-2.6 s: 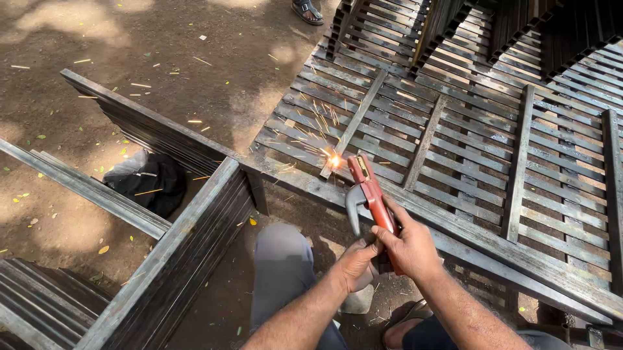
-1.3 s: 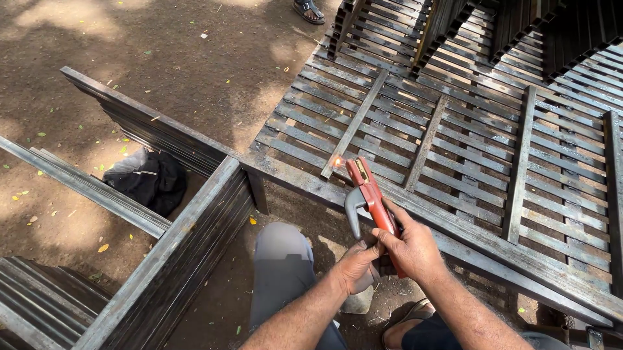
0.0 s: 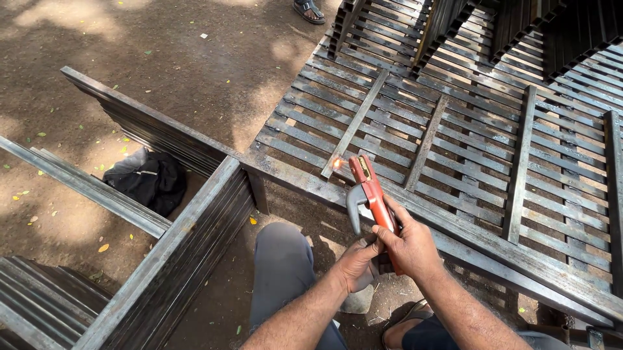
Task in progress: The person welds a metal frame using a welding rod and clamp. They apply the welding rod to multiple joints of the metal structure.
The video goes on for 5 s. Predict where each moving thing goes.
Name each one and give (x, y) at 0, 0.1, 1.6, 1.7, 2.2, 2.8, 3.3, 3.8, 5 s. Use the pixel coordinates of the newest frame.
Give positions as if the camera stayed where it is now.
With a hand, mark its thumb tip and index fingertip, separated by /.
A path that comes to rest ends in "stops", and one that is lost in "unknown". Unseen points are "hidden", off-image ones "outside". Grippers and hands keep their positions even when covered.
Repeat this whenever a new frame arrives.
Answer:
red welding electrode holder: (375, 199) (375, 199) (374, 199) (375, 199) (396, 204) (462, 260) (459, 257) (453, 257) (453, 255)
left hand: (381, 237)/(395, 232) (381, 237)/(395, 233) (381, 236)/(393, 232) (379, 236)/(393, 231) (396, 244)/(409, 245) (435, 261)/(451, 254) (432, 261)/(449, 255) stops
right hand: (372, 230)/(384, 194) (372, 230)/(385, 194) (371, 227)/(384, 193) (371, 227)/(384, 193) (390, 234)/(407, 200) (454, 292)/(473, 264) (450, 285)/(467, 260) stops

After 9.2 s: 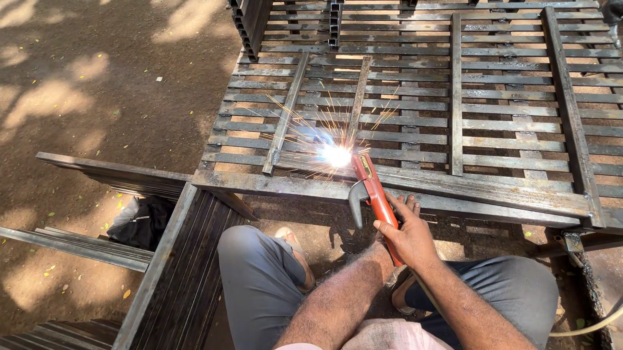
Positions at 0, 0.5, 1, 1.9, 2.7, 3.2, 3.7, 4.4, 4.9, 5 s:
red welding electrode holder: (377, 197) (380, 196) (378, 197) (379, 199) (380, 198) (376, 198) (374, 197) (519, 224) (507, 226) (506, 222)
left hand: (373, 210)/(395, 198) (375, 210)/(400, 198) (374, 210)/(397, 198) (378, 211)/(399, 199) (381, 212)/(400, 199) (383, 213)/(400, 199) (386, 215)/(401, 201) (495, 259)/(507, 232) (492, 322)/(483, 314) (494, 320)/(486, 314)
right hand: (375, 225)/(388, 195) (376, 223)/(390, 193) (373, 224)/(387, 193) (376, 227)/(391, 198) (377, 225)/(391, 197) (372, 226)/(387, 195) (371, 225)/(385, 196) (512, 256)/(527, 228) (501, 255)/(519, 228) (499, 253)/(517, 226)

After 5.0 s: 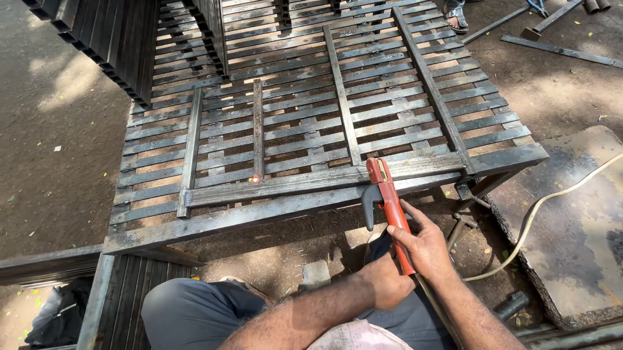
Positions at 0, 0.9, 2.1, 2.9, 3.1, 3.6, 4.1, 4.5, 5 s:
left hand: (405, 291)/(400, 288) (403, 281)/(411, 264) (412, 283)/(427, 265) (406, 286)/(402, 280) (407, 289)/(400, 279) (403, 285)/(400, 278) (405, 289)/(398, 286) (402, 290)/(397, 285) (409, 279)/(407, 260)
right hand: (390, 231)/(401, 202) (388, 228)/(401, 202) (409, 220)/(409, 204) (391, 227)/(397, 203) stops

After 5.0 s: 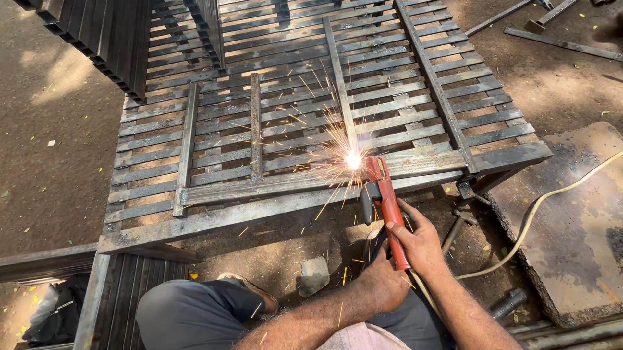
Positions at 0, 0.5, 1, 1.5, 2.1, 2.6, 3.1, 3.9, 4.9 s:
left hand: (409, 276)/(407, 258) (402, 284)/(397, 274) (405, 285)/(400, 274) (399, 289)/(397, 283) (405, 288)/(394, 287) (402, 287)/(392, 285) (398, 291)/(392, 289) (402, 283)/(394, 276) (410, 283)/(422, 269)

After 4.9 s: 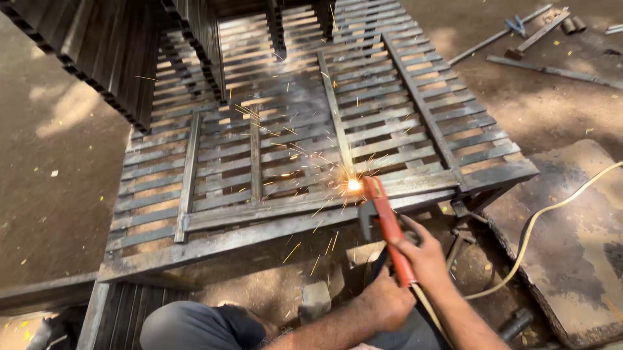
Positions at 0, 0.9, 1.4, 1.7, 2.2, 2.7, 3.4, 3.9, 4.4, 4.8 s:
red welding electrode holder: (386, 218) (480, 198) (486, 208) stops
left hand: (408, 303)/(419, 288) (475, 240)/(481, 236) (481, 253)/(485, 244) (481, 256)/(483, 244) (481, 254)/(483, 242) (482, 252)/(483, 238) (480, 253)/(482, 240) (475, 250)/(478, 239) stops
right hand: (394, 239)/(400, 217) (473, 230)/(495, 206) (480, 236)/(493, 218) (479, 237)/(495, 217) (478, 236)/(492, 217) (478, 234)/(492, 215) (477, 234)/(492, 214) (472, 234)/(490, 214) stops

